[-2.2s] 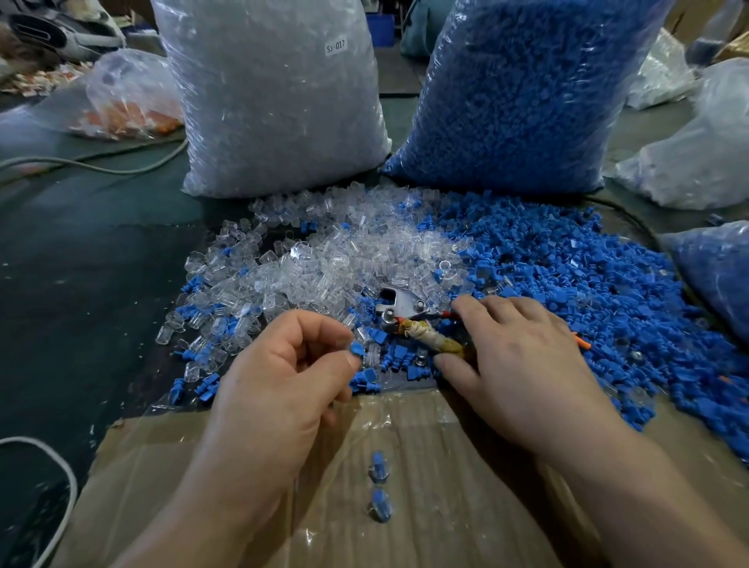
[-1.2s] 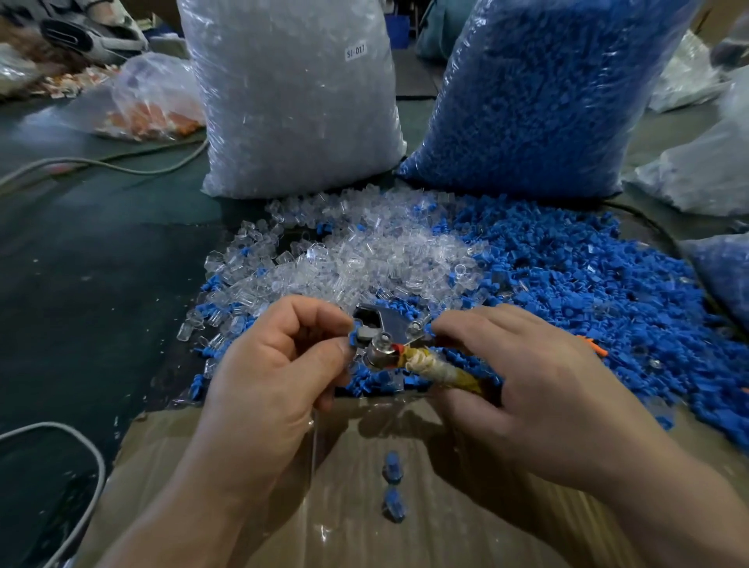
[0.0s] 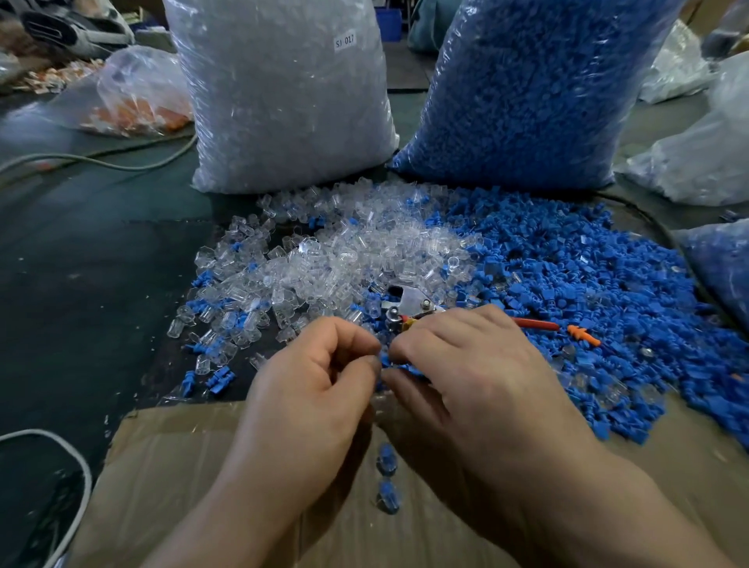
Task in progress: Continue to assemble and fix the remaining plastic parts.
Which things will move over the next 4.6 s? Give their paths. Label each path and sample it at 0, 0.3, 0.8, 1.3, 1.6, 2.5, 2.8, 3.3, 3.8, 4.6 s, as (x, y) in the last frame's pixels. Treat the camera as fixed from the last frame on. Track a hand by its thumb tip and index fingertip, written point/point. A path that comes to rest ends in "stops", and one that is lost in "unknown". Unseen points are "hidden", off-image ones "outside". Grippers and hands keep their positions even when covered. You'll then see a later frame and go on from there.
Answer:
blue and clear plastic connector: (382, 357) (381, 346) (373, 404) (365, 463) stops
blue and clear plastic connector: hidden hidden hidden hidden hidden (377, 358) (375, 350) (401, 342) (429, 333) (375, 338)
left hand: (374, 360)/(385, 344) (376, 333)/(382, 358) (387, 384)/(381, 365) (355, 373)/(339, 313) (362, 369)/(358, 334) (376, 365)/(381, 347) (369, 364)/(372, 344) (373, 342)/(370, 314) (338, 313)/(346, 283) (370, 349)/(376, 329)
right hand: (382, 367)/(394, 364) (399, 349)/(405, 362) (396, 365)/(419, 401) (335, 389)/(377, 343) (355, 369)/(372, 352) (375, 355)/(380, 353) (375, 356)/(383, 359) (404, 327)/(380, 320) (423, 324)/(395, 308) (385, 340)/(377, 341)

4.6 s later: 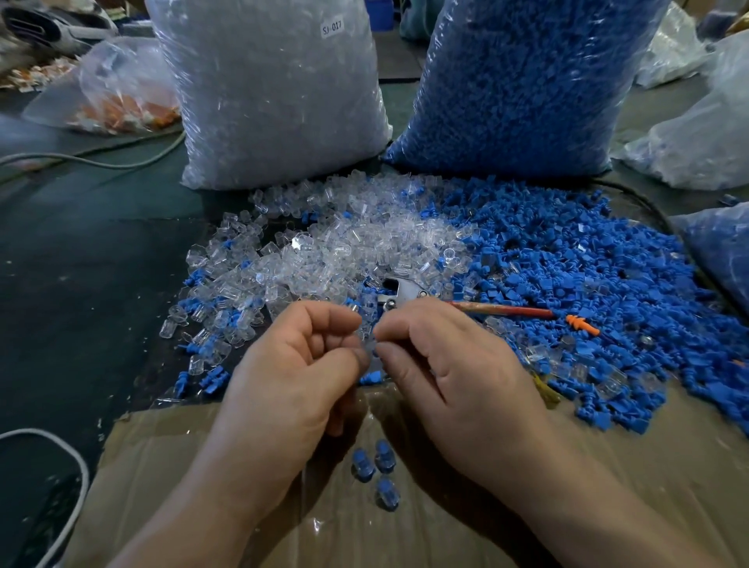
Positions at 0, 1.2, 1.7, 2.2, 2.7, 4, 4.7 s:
pliers with red and taped yellow handles: (410, 292) (424, 313) (398, 326) (409, 339) (420, 322) (434, 308) (434, 308)
blue and clear plastic connector: (369, 337) (353, 331) (327, 310) (340, 320) (338, 333) (358, 394) (433, 463)
left hand: (364, 348)/(369, 328) (351, 349)/(354, 324) (323, 331)/(329, 309) (334, 343)/(340, 322) (331, 342)/(338, 330) (356, 386)/(352, 379) (378, 367)/(377, 316)
right hand: (378, 339)/(371, 340) (429, 345)/(446, 299) (424, 361)/(416, 313) (409, 371)/(413, 342) (422, 354)/(435, 302) (404, 365)/(439, 399) (367, 356)/(383, 348)

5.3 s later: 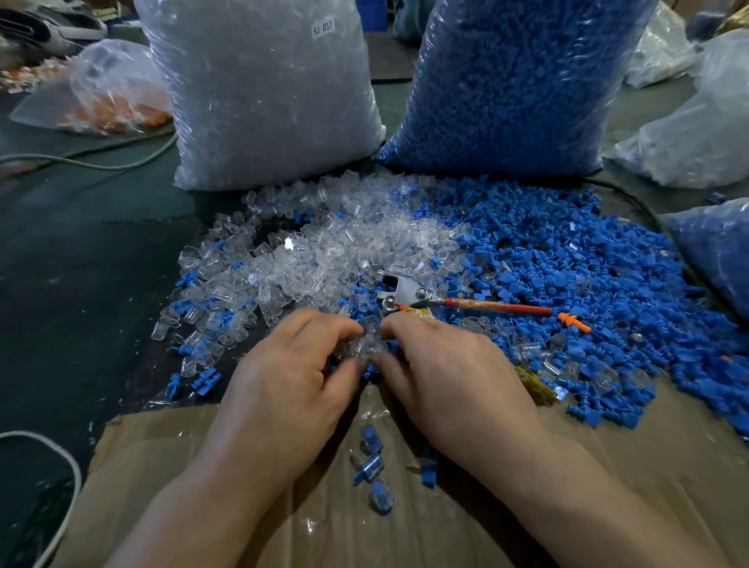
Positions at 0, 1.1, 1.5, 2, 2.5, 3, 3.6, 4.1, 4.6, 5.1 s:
pliers with red and taped yellow handles: (424, 305) (424, 305) (424, 305) (424, 305) (420, 311) (421, 311) (396, 336) (395, 334) (396, 339) (398, 345)
blue and clear plastic connector: hidden (367, 332) (370, 333) (365, 342) (351, 334) (344, 332) (323, 320) (320, 315) (330, 323) (331, 333)
left hand: (361, 361)/(367, 334) (348, 339)/(384, 332) (372, 358)/(375, 314) (368, 359)/(372, 328) (354, 355)/(346, 337) (345, 353)/(343, 336) (316, 338)/(315, 317) (316, 337)/(318, 317) (332, 340)/(327, 319) (332, 351)/(329, 326)
right hand: (366, 344)/(374, 345) (383, 338)/(373, 335) (378, 344)/(378, 343) (376, 356)/(366, 353) (422, 335)/(447, 274) (430, 348)/(437, 283) (414, 369)/(402, 312) (416, 370)/(399, 307) (414, 378)/(396, 309) (414, 383)/(398, 320)

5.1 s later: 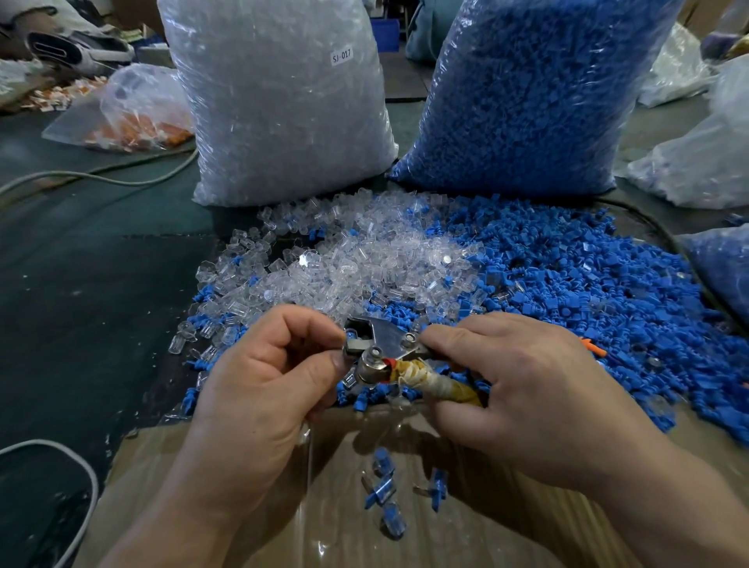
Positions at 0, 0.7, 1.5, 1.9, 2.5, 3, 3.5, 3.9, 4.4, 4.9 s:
pliers with red and taped yellow handles: (412, 367) (424, 345) (440, 332) stops
blue and clear plastic connector: (345, 351) (355, 360) (382, 358) (419, 390) (406, 514) stops
left hand: (346, 370)/(343, 345) (348, 368)/(352, 362) (368, 349)/(376, 370) (417, 386)/(417, 395) (399, 463)/(410, 423) (377, 379)/(377, 351) (365, 368)/(373, 356) (361, 363)/(369, 351) (363, 365)/(374, 351) (354, 352)/(346, 309)
right hand: (428, 405)/(411, 339) (439, 377)/(440, 323) (397, 367)/(397, 371) (422, 388)/(439, 421) (397, 455)/(424, 459) (384, 377)/(392, 370) (384, 362)/(387, 354) (388, 353)/(390, 347) (413, 366)/(394, 340) (405, 351)/(398, 360)

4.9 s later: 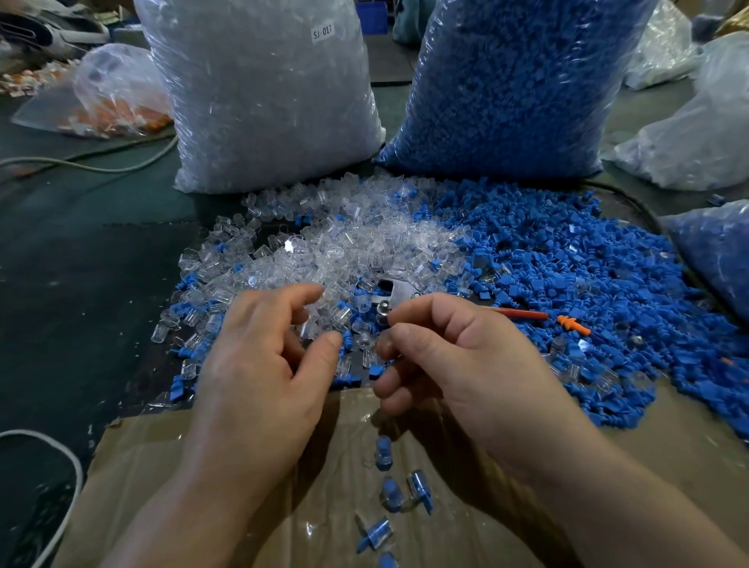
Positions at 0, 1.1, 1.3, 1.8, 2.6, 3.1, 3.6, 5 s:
pliers with red and taped yellow handles: (404, 292) (404, 292) (404, 292) (404, 292) (404, 292) (404, 292) (404, 292) (392, 316)
blue and clear plastic connector: hidden hidden hidden hidden (377, 336) (372, 334) (371, 339) (324, 310)
left hand: (339, 334)/(331, 290) (332, 348)/(317, 350) (354, 353)/(341, 355) (350, 336)/(340, 340) (366, 343)/(365, 345) (364, 337)/(366, 347) (377, 360)/(376, 358) (322, 331)/(323, 310)
right hand: (390, 331)/(383, 340) (344, 389)/(357, 376) (349, 381)/(367, 370) (378, 339)/(391, 350) (378, 347)/(381, 324) (387, 336)/(375, 327) (385, 342)/(371, 330) (418, 360)/(405, 315)

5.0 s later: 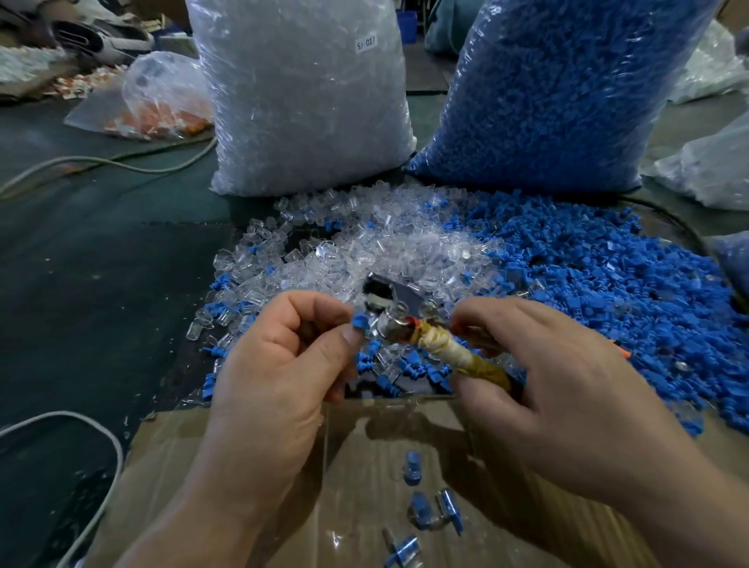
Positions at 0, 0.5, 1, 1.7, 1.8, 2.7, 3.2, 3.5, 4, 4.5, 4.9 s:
pliers with red and taped yellow handles: (431, 331) (431, 351) (434, 349) (459, 325) stops
blue and clear plastic connector: (359, 321) (362, 331) (359, 323) (400, 360) (407, 356) (425, 485) stops
left hand: (357, 342)/(358, 321) (360, 348)/(361, 323) (369, 340)/(355, 323) (399, 368)/(405, 341) (407, 354)/(412, 341) (419, 363)/(416, 377) (370, 399)/(363, 353) (402, 430)/(410, 414) (395, 384)/(388, 317) (385, 379)/(387, 372) (370, 353)/(369, 341)
right hand: (455, 378)/(441, 330) (447, 395)/(421, 338) (450, 395)/(438, 347) (406, 363)/(418, 377) (420, 355)/(423, 372) (413, 386)/(416, 403) (402, 408)/(383, 380) (406, 443)/(413, 445) (372, 395)/(402, 367) (396, 375)/(412, 374) (401, 389)/(394, 375)

